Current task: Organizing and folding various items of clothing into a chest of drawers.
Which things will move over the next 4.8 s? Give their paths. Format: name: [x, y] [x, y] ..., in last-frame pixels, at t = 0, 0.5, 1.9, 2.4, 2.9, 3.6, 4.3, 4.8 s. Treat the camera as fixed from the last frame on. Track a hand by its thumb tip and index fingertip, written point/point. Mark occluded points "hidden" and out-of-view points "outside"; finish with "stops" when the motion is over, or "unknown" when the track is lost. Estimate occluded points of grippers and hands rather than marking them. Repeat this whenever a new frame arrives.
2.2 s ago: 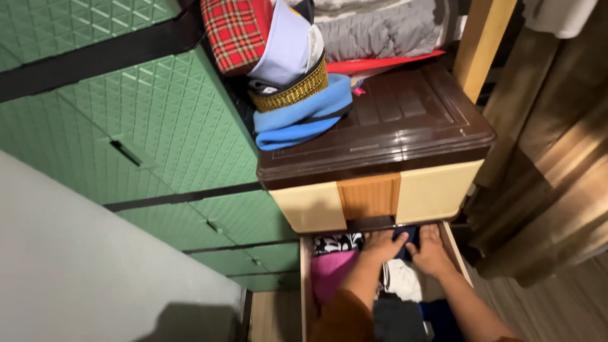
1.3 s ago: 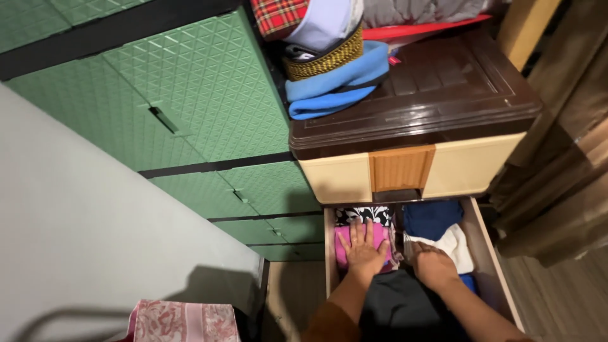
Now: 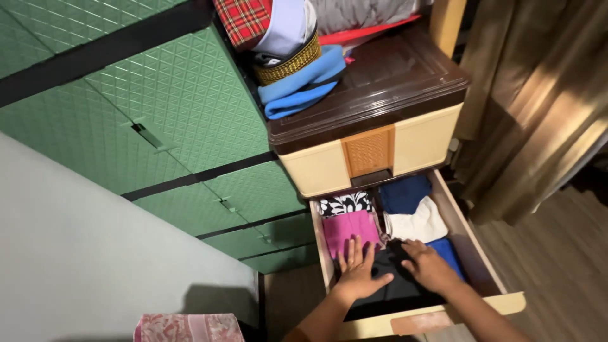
cream plastic drawer with sticker: [407, 266] [420, 271] [395, 206] [392, 199] [367, 37] stops
cream plastic drawer with orange handle: hidden hidden hidden hidden [392, 203] [392, 203] [408, 170] [412, 181]
left hand: [391, 280]/[370, 243] [396, 299]/[374, 281] [374, 192]/[359, 178] [372, 195]/[353, 173] [348, 157]/[324, 144] [379, 186]/[351, 169] [346, 195]/[327, 190] [369, 194]/[357, 185]
right hand: [404, 263]/[404, 245] [432, 312]/[435, 288] [392, 207]/[391, 186] [391, 188]/[390, 177] [385, 169]/[382, 156] [400, 175]/[402, 166] [418, 188]/[411, 185] [405, 183]/[404, 166]

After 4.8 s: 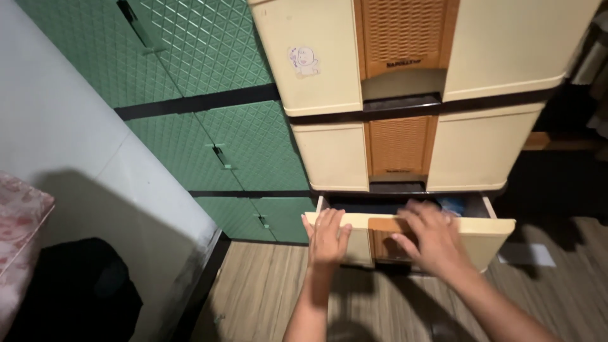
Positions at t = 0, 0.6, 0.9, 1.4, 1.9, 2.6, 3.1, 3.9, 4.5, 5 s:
cream plastic drawer with orange handle: [404, 236] [418, 285] [421, 290] [425, 288] [427, 291] [429, 299] [408, 246] [395, 235] [394, 235] [399, 232]
left hand: [350, 227]/[342, 211] [343, 251]/[329, 273] [340, 254]/[326, 262] [329, 245]/[329, 231] [326, 245]/[325, 228] [310, 215]/[307, 231] [320, 234]/[305, 218] [346, 247]/[306, 213] [346, 238]/[307, 210] [349, 247]/[328, 223]
right hand: [396, 234]/[403, 216] [427, 315]/[423, 316] [423, 330]/[432, 329] [394, 320]/[406, 324] outside/[400, 320] outside/[391, 307] [399, 243]/[400, 198] [405, 232]/[430, 175] [408, 226]/[476, 186] [417, 228]/[469, 192]

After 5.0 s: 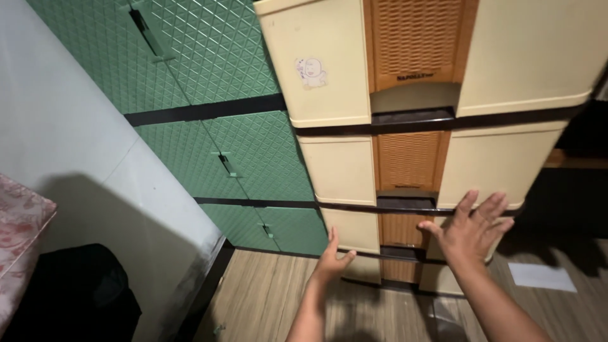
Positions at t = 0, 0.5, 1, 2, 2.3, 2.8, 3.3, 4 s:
cream plastic drawer with orange handle: [404, 234] [400, 219] stops
cream plastic drawer with orange handle: [401, 273] [401, 273] [398, 271] [400, 279] [405, 288] [401, 304] [398, 309] [398, 309]
left hand: [353, 250]/[331, 225] [359, 235]/[344, 205] [355, 240]/[348, 209] [371, 276]/[366, 250] [371, 284]/[371, 286] [358, 318]/[358, 311] [363, 277]/[357, 276] [373, 294]/[365, 266]
right hand: [421, 230]/[474, 192] [404, 264]/[411, 248] [404, 272]/[401, 272] [399, 321]/[402, 313] [396, 304]/[405, 284] outside/[403, 327] [374, 279]/[380, 268] [377, 291]/[385, 264]

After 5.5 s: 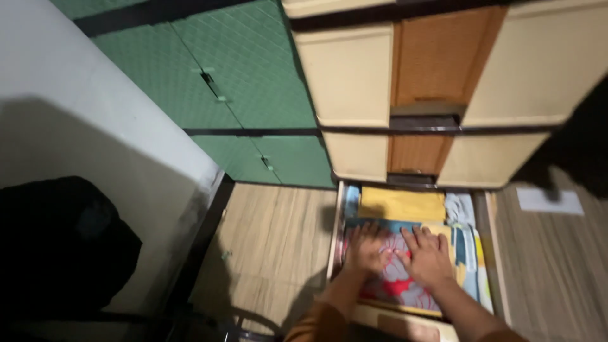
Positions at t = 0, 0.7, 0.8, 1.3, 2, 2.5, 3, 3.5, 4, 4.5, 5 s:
folded yellow cloth: [402, 204] [402, 204] [402, 204] [414, 195] [397, 184] [398, 195] stops
left hand: [391, 248]/[386, 226] [379, 192]/[374, 195] [382, 190]/[376, 195] [391, 187]/[388, 182] [375, 195]/[359, 191] [378, 196]/[365, 199] [378, 199]/[369, 192] [374, 238]/[374, 216] [365, 253]/[362, 241] [367, 258]/[362, 245] [370, 259]/[365, 253]
right hand: [398, 250]/[405, 224] [414, 246]/[429, 224] [415, 246]/[430, 224] [412, 243]/[427, 221] [413, 241]/[427, 219] [414, 239]/[428, 218] [412, 235]/[425, 216] [424, 234]/[424, 222] [427, 247]/[430, 225] [428, 249]/[431, 228] [428, 250]/[423, 237]

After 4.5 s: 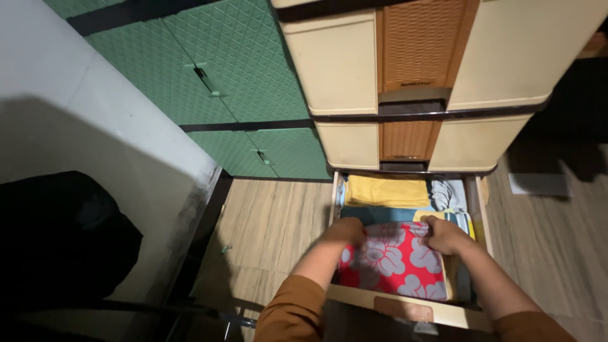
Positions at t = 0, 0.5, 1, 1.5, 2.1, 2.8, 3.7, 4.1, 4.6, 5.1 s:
folded red floral cloth with yellow layer: [392, 259] [394, 260] [407, 241] [401, 225] [412, 215] [426, 194] [444, 195] [386, 193] [331, 171] [334, 176]
pale blue cloth with small colorful prints: hidden hidden hidden hidden [418, 246] [410, 212] [393, 257] [393, 257] [391, 255] [422, 240]
left hand: [361, 252]/[355, 240] [363, 253]/[358, 247] [370, 220]/[372, 222] [363, 200]/[368, 207] [367, 190]/[377, 198] [414, 201]/[402, 177] [366, 190]/[388, 214] [319, 168]/[362, 156] [263, 167]/[302, 147] [267, 166]/[303, 147]
right hand: [420, 241]/[422, 220] [420, 241]/[415, 229] [435, 209]/[427, 209] [436, 196]/[432, 201] [436, 202]/[450, 191] [421, 201]/[416, 195] [448, 180]/[436, 183] [432, 191]/[424, 182] [414, 242]/[424, 249] [442, 228]/[441, 222]

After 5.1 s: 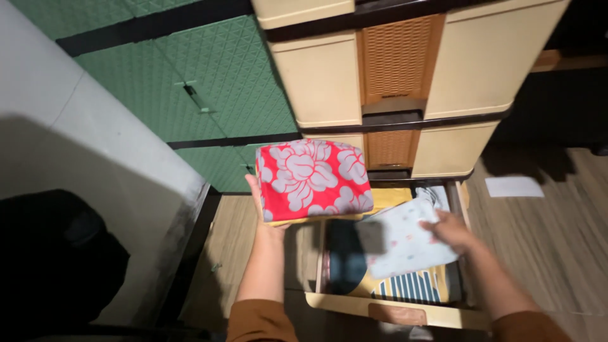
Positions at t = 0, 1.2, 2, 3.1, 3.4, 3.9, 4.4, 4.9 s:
folded red floral cloth with yellow layer: [313, 180] [403, 231] [420, 234] [426, 233] [425, 232] [420, 227] [408, 228] [402, 234]
pale blue cloth with small colorful prints: [404, 238] [448, 267] stops
folded yellow cloth: [386, 199] [386, 199] [386, 199] [381, 189] [382, 190] [373, 189] [332, 177] [310, 163]
left hand: [245, 174]/[282, 153] [346, 222]/[350, 225] [363, 195]/[348, 189] [372, 180]/[364, 179] [359, 180]/[362, 185] [348, 183]/[353, 184] [311, 168]/[316, 168] [276, 154]/[285, 152]
right hand: [421, 225]/[421, 220] [435, 224]/[442, 222] [450, 224]/[451, 221] [458, 224]/[456, 222] [458, 221]/[455, 218] [452, 218]/[449, 214] [438, 221]/[437, 218] [407, 257]/[402, 240]

